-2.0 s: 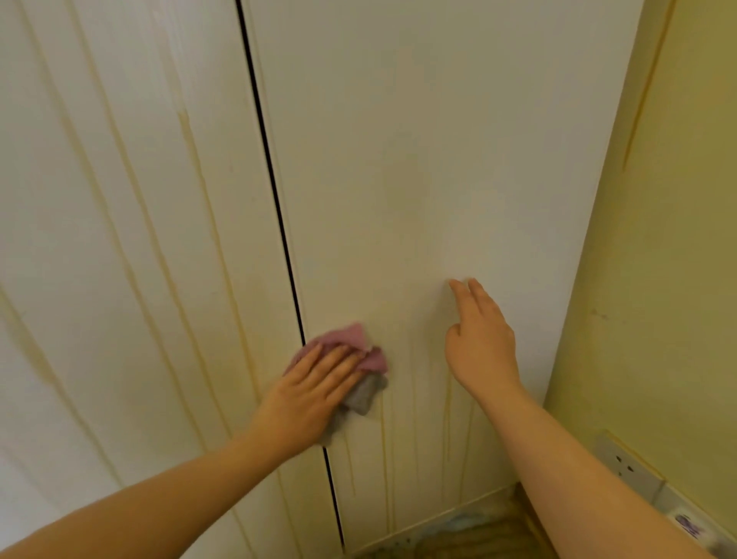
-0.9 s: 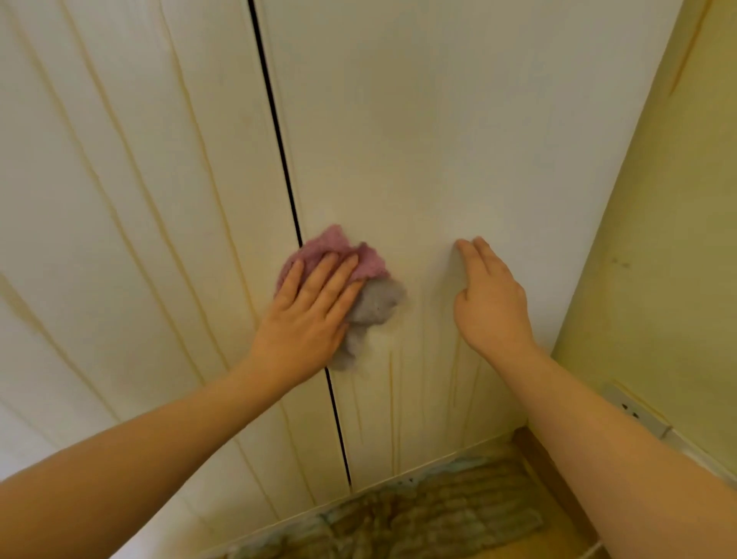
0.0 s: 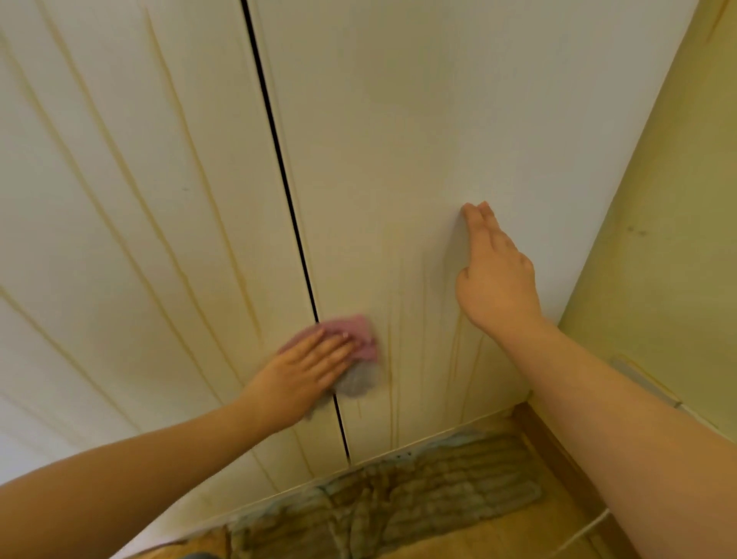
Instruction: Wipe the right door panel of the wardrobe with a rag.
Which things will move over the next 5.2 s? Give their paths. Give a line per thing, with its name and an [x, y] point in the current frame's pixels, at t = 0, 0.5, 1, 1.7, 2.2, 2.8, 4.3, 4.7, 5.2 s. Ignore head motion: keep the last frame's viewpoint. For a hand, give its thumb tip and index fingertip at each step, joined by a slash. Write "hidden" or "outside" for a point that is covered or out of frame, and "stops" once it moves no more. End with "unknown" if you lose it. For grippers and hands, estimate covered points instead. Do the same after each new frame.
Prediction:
pink and gray rag: [337, 356] [347, 396] [360, 411] [365, 397] [361, 393] [357, 395] [401, 303] [394, 299] [444, 258]
left hand: [321, 386]/[346, 338] [340, 414]/[371, 387] [352, 429]/[379, 408] [359, 413]/[387, 394] [346, 409]/[373, 400] [355, 421]/[367, 401] [388, 316]/[403, 285] [376, 315]/[397, 290] [428, 275]/[445, 251]
right hand: [476, 268]/[470, 198] [480, 269]/[469, 201] [481, 268]/[469, 201] [481, 270]/[469, 204] [485, 272]/[469, 203] [483, 274]/[469, 204] [531, 257]/[518, 200] [529, 264]/[515, 210] [511, 252]/[504, 210]

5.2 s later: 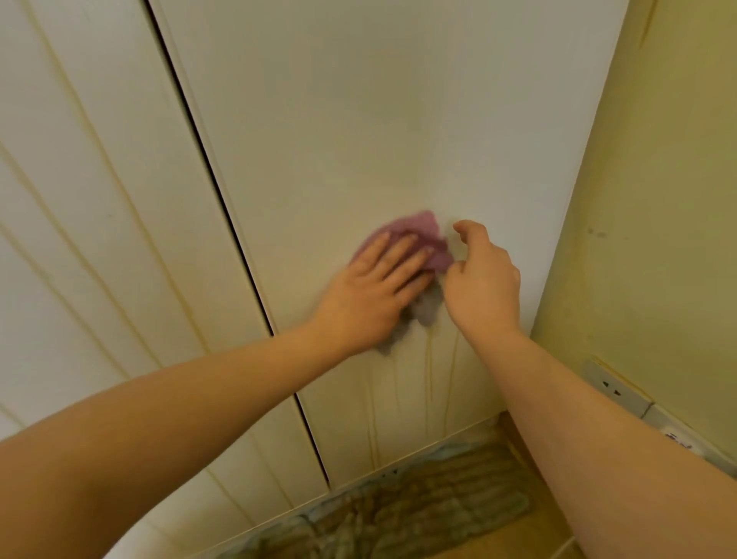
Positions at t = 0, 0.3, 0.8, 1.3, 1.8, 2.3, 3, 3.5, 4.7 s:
pink and gray rag: [405, 271] [367, 264] [373, 267] [348, 316] [365, 325] [416, 328] [365, 390] [402, 306] [461, 284]
left hand: [390, 289]/[406, 263] [348, 277]/[372, 246] [355, 279]/[378, 248] [339, 327]/[360, 293] [363, 348]/[371, 308] [393, 349]/[407, 326] [332, 411]/[348, 387] [390, 305]/[395, 295] [467, 308]/[483, 269]
right hand: [468, 262]/[459, 220] [471, 269]/[464, 227] [460, 273]/[459, 233] [463, 276]/[459, 238] [479, 285]/[477, 248] [476, 284]/[475, 250] [484, 283]/[483, 250] [498, 277]/[503, 256] [537, 272]/[538, 258]

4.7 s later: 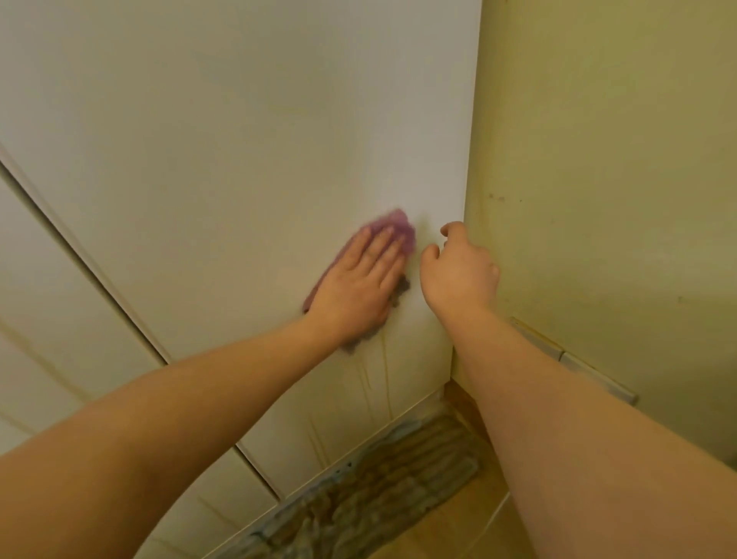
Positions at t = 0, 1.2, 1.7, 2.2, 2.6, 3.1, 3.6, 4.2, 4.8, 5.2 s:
pink and gray rag: [374, 265] [363, 343] [369, 353] [330, 358] [309, 389] [309, 391] [301, 441] [309, 451] [374, 372] [379, 394]
left hand: [383, 289]/[395, 246] [371, 363]/[397, 337] [365, 371]/[389, 333] [305, 392]/[331, 348] [306, 410]/[333, 366] [336, 459]/[358, 414] [326, 505]/[343, 460] [317, 469]/[337, 436] [380, 401]/[394, 366] [370, 422]/[394, 396]
right hand: [440, 243]/[443, 228] [434, 247]/[437, 226] [431, 252]/[433, 232] [424, 269]/[425, 253] [422, 300]/[424, 280] [355, 383]/[368, 365] [353, 459]/[370, 434] [363, 469]/[380, 442] [383, 467]/[402, 454] [395, 472]/[413, 461]

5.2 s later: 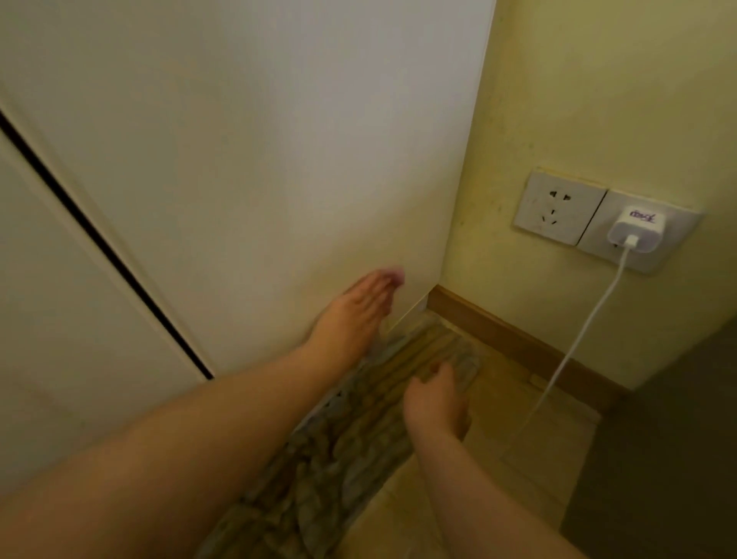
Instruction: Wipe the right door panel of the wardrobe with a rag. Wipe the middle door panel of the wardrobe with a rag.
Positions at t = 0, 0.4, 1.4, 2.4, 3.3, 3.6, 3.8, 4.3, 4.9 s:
pink and gray rag: [385, 287] [367, 344] [364, 357] [331, 396] [286, 313] hidden hidden hidden hidden
left hand: [378, 323]/[403, 286] [358, 377]/[385, 344] [358, 395]/[379, 362] [325, 420]/[337, 401] [267, 268]/[259, 295] unknown
right hand: [420, 374]/[433, 360] [422, 386]/[436, 370] [416, 399]/[433, 378] [407, 390]/[420, 364] [375, 252]/[386, 237] unknown

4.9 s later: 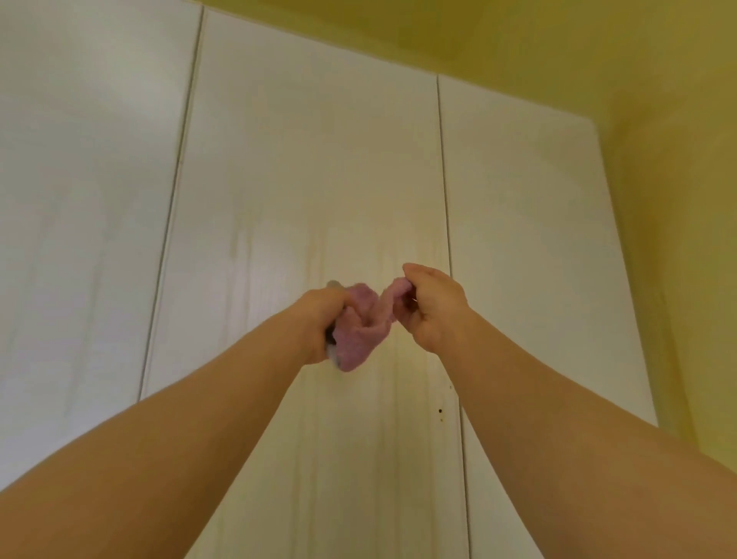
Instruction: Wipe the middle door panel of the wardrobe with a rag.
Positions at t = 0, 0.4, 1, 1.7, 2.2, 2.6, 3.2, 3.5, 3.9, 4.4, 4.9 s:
pink and gray rag: [363, 324] [402, 285] [440, 261] [434, 239] [436, 237] [425, 243] [420, 242] [419, 243] [406, 231] [387, 230] [379, 208]
left hand: [362, 315]/[367, 309] [340, 254]/[350, 231] [395, 227]/[382, 197] [372, 227]/[370, 184] [360, 233]/[346, 189] [359, 233]/[345, 190] [346, 214]/[343, 174] [315, 216]/[317, 198] [299, 217]/[292, 195] [259, 231]/[263, 202] [250, 226]/[253, 193]
right hand: [399, 278]/[399, 268] [419, 219]/[416, 214] [398, 246]/[406, 209] [401, 227]/[406, 193] [398, 220]/[408, 189] [391, 235]/[380, 216] [389, 232]/[377, 222] [386, 228]/[391, 201] [366, 218]/[370, 186] [349, 223]/[344, 189] [335, 191]/[347, 159]

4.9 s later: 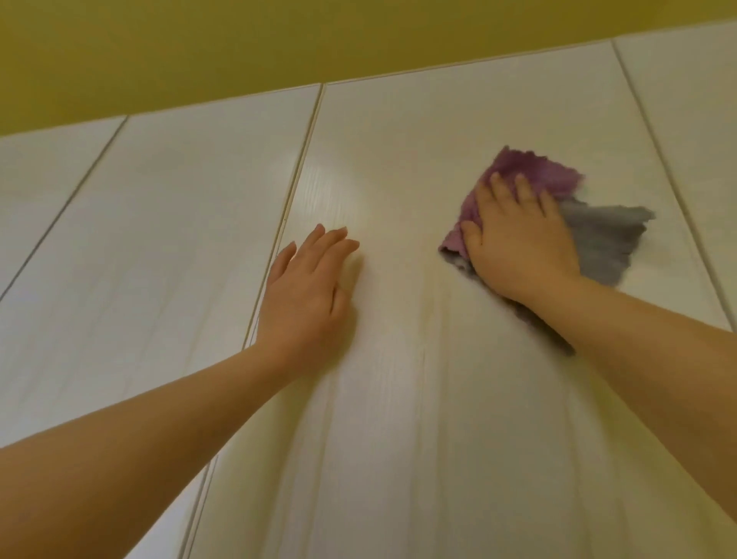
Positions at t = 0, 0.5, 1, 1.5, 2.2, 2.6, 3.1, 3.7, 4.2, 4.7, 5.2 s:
pink and gray rag: [544, 231] [457, 247] [365, 279] [362, 249] [334, 264] [367, 271] [365, 299] [399, 304] [389, 292] [321, 336] [426, 318]
left hand: [338, 272]/[353, 236] [295, 284]/[309, 233] [295, 292]/[295, 240] [293, 312]/[272, 248] [251, 336]/[257, 237] [235, 336]/[273, 258] [268, 353]/[276, 275] [271, 345]/[270, 275] [271, 346]/[275, 276] [258, 355]/[262, 272] [290, 348]/[302, 273]
right hand: [466, 216]/[480, 172] [396, 229]/[396, 190] [308, 266]/[307, 228] [315, 220]/[319, 192] [284, 242]/[280, 237] [314, 256]/[315, 220] [313, 286]/[307, 248] [330, 293]/[341, 270] [332, 274]/[334, 248] [270, 360]/[273, 346] [361, 296]/[363, 268]

